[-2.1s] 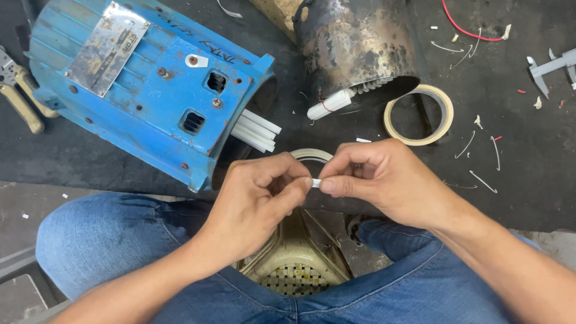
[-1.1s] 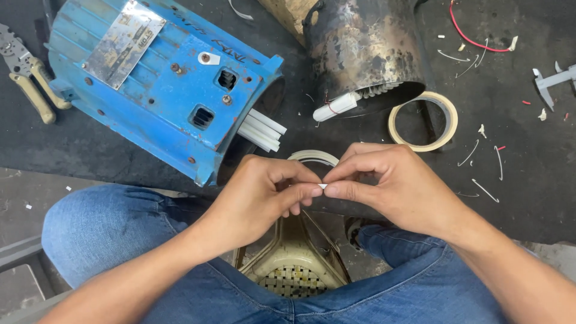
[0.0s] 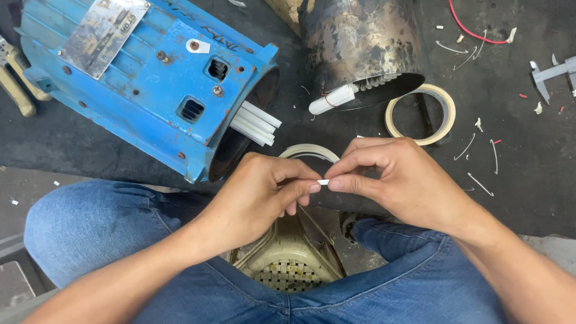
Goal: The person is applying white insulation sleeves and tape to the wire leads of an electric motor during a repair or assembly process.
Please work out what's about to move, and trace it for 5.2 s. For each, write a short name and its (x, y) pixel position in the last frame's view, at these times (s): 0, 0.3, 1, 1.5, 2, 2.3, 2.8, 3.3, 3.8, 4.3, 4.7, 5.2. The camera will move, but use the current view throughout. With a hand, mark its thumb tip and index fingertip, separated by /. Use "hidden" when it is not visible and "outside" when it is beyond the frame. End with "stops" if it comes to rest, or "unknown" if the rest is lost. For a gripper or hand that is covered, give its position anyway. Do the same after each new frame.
white insulation paper strip: (323, 182) (320, 181) (322, 177) (318, 179) (320, 173) (314, 173) (320, 172) (316, 165) (320, 157) (331, 184) (322, 155) (324, 164)
left hand: (319, 186)/(322, 197) (317, 183)/(320, 197) (324, 181)/(323, 195) (317, 184)/(322, 192) (316, 176)/(317, 190) (314, 182)/(318, 176) (314, 175)/(316, 183) (315, 168)/(312, 184) (315, 156)/(325, 172) (311, 157)/(313, 154) (307, 153)/(309, 151) (312, 170)/(318, 155)
right hand: (328, 186)/(323, 183) (324, 181)/(326, 184) (327, 176)/(326, 182) (324, 180)/(322, 180) (329, 174)/(320, 170) (324, 171)/(328, 173) (326, 172)/(321, 172) (324, 162)/(325, 166) (328, 171)/(323, 155) (312, 161)/(315, 147) (317, 169)/(316, 151) (320, 174)/(324, 154)

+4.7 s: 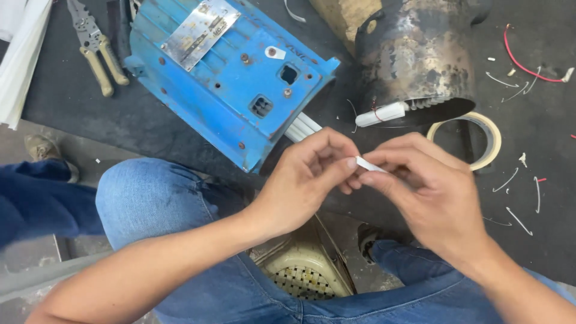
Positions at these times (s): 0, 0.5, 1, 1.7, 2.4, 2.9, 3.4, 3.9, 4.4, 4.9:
white insulation paper strip: (370, 166) (371, 175) (366, 174) (364, 170) (368, 169) (372, 170) (375, 173) (375, 175) (374, 178) (383, 169)
left hand: (356, 162)/(358, 160) (360, 178)/(367, 165) (362, 184)/(368, 164) (359, 176)/(363, 163) (363, 183)/(366, 155) (366, 173)/(366, 160) (367, 175)/(368, 155) (368, 176)/(373, 156) (359, 179)/(366, 166) (369, 171)/(374, 154)
right hand: (363, 179)/(364, 162) (365, 184)/(372, 166) (372, 184)/(374, 163) (372, 175)/(372, 162) (377, 175)/(382, 161) (377, 170)/(380, 164) (382, 180)/(386, 164) (380, 177)/(385, 165) (379, 179)/(381, 170) (385, 181)/(393, 162)

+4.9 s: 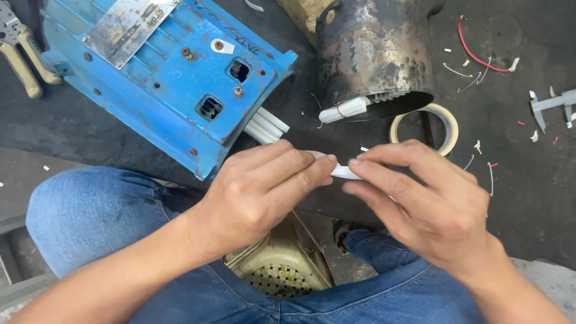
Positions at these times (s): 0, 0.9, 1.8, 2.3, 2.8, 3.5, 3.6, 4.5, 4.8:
white insulation paper strip: (344, 172) (342, 173) (340, 174) (335, 175) (299, 149) hidden hidden hidden hidden
left hand: (329, 175)/(333, 157) (328, 175)/(325, 156) (325, 171)/(326, 161) (325, 171)/(326, 165) (200, 73)/(204, 47) (214, 91)/(218, 85) (241, 114)/(241, 102) (323, 225)/(319, 230) (319, 183)/(321, 160)
right hand: (347, 183)/(353, 163) (349, 176)/(353, 164) (342, 174)/(346, 165) (336, 178)/(340, 168) (329, 164)/(332, 155) (318, 172)/(321, 160) (341, 175)/(342, 165) (309, 156)/(315, 155) (323, 163)/(322, 155)

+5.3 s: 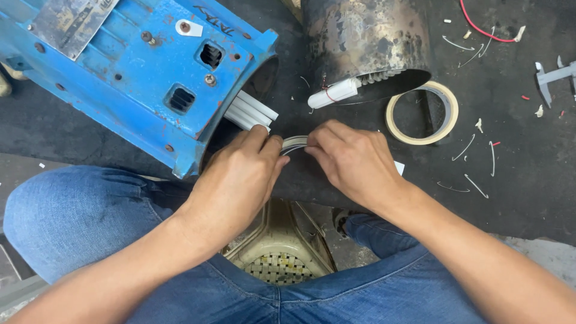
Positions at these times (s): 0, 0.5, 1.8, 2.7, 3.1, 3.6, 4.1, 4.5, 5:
white insulation paper strip: (295, 148) (315, 157) (323, 168) (321, 169) (317, 171) (326, 171) (325, 175) (332, 177) (320, 180)
left hand: (285, 162)/(273, 154) (294, 159)/(297, 152) (317, 176)/(325, 165) (312, 170)/(313, 176) (321, 178)/(318, 178) (310, 168)/(313, 171) (321, 180)/(324, 183) (320, 179)/(322, 180) (319, 184)/(316, 198)
right hand: (309, 147)/(313, 142) (325, 168)/(325, 150) (325, 176)/(325, 169) (328, 174)/(324, 169) (322, 175)/(321, 175) (339, 179)/(330, 170) (328, 179)/(323, 174) (337, 189)/(330, 180) (324, 186)/(320, 187)

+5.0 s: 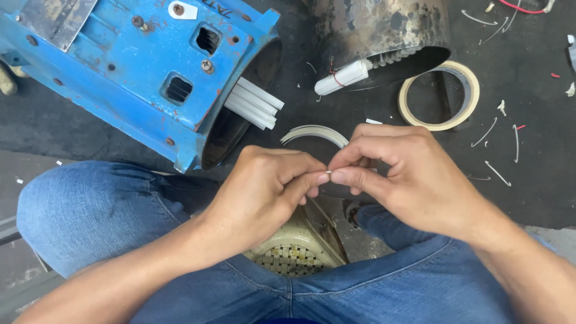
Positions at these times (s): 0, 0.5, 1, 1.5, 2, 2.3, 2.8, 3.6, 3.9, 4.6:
white insulation paper strip: (328, 172) (335, 179) (332, 175) (333, 167) (330, 171) (326, 170) (328, 169) (333, 144) (329, 154) (350, 159)
left hand: (327, 176)/(325, 190) (329, 185)/(337, 180) (326, 180)/(328, 180) (330, 177)/(337, 175) (330, 178)/(334, 181) (329, 179)/(333, 174) (327, 173)/(331, 180) (324, 155)/(336, 151) (328, 158)/(338, 164) (316, 161)/(324, 146)
right hand: (332, 178)/(328, 179) (339, 188)/(329, 179) (337, 179)/(331, 176) (347, 180)/(338, 163) (338, 172)/(336, 173) (336, 171)/(334, 172) (335, 164)/(335, 165) (334, 163)/(329, 138) (339, 159)/(335, 145) (333, 166)/(334, 147)

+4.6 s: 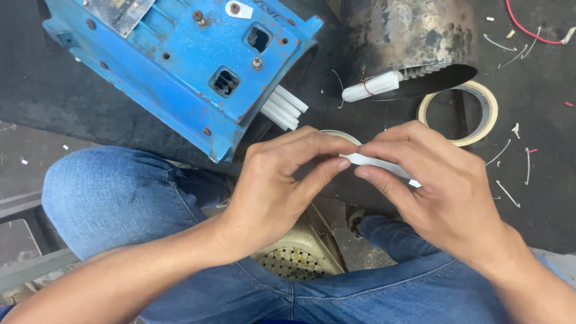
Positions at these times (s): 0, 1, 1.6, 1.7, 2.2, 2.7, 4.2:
white insulation paper strip: (380, 165) (363, 169) (357, 172) (358, 173) (369, 171) (362, 177) (367, 163)
left hand: (349, 163)/(357, 149) (358, 174)/(360, 165) (347, 171)/(347, 165) (348, 174)/(346, 166) (363, 175)/(365, 154) (356, 177)/(353, 166) (362, 159)/(361, 142)
right hand: (360, 170)/(363, 152) (371, 166)/(369, 162) (361, 169)/(363, 160) (360, 174)/(364, 160) (371, 171)/(378, 161) (372, 172)/(371, 167) (368, 168)/(374, 151)

